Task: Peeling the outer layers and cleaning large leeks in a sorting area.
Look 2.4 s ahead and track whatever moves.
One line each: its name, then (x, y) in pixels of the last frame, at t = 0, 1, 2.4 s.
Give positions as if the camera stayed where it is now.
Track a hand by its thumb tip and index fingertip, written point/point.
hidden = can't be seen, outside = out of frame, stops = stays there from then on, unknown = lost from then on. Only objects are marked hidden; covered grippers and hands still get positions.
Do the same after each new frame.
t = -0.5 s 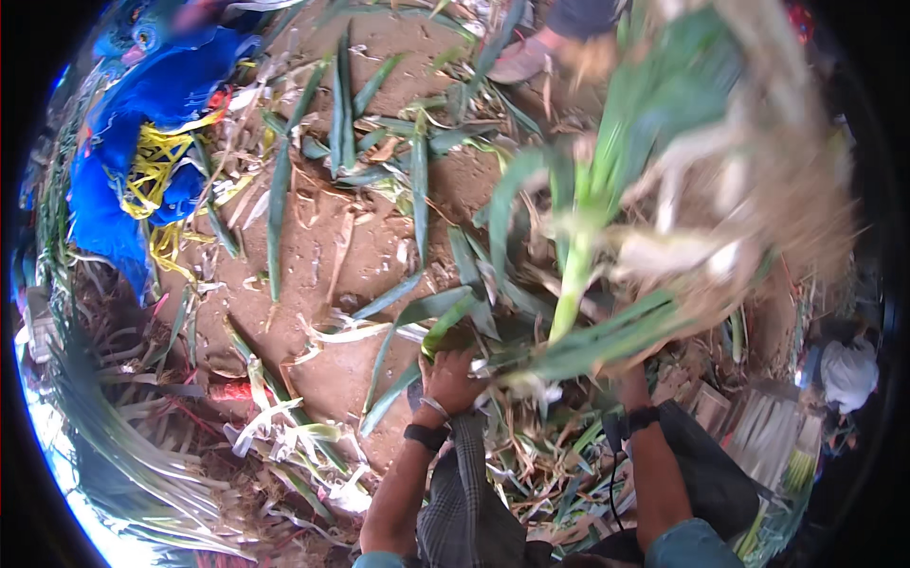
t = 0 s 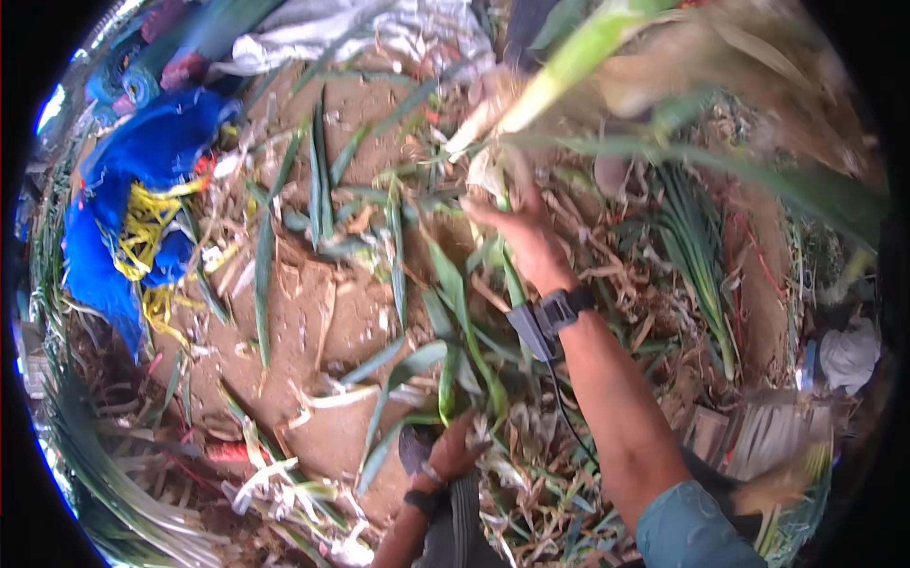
large leek with white stalk: (562, 71) (580, 263) (662, 195)
left hand: (487, 445)/(473, 410) (474, 437)/(463, 413) (642, 390)/(657, 331)
right hand: (484, 210)/(509, 162) (552, 407)/(554, 404) (649, 198)/(650, 168)

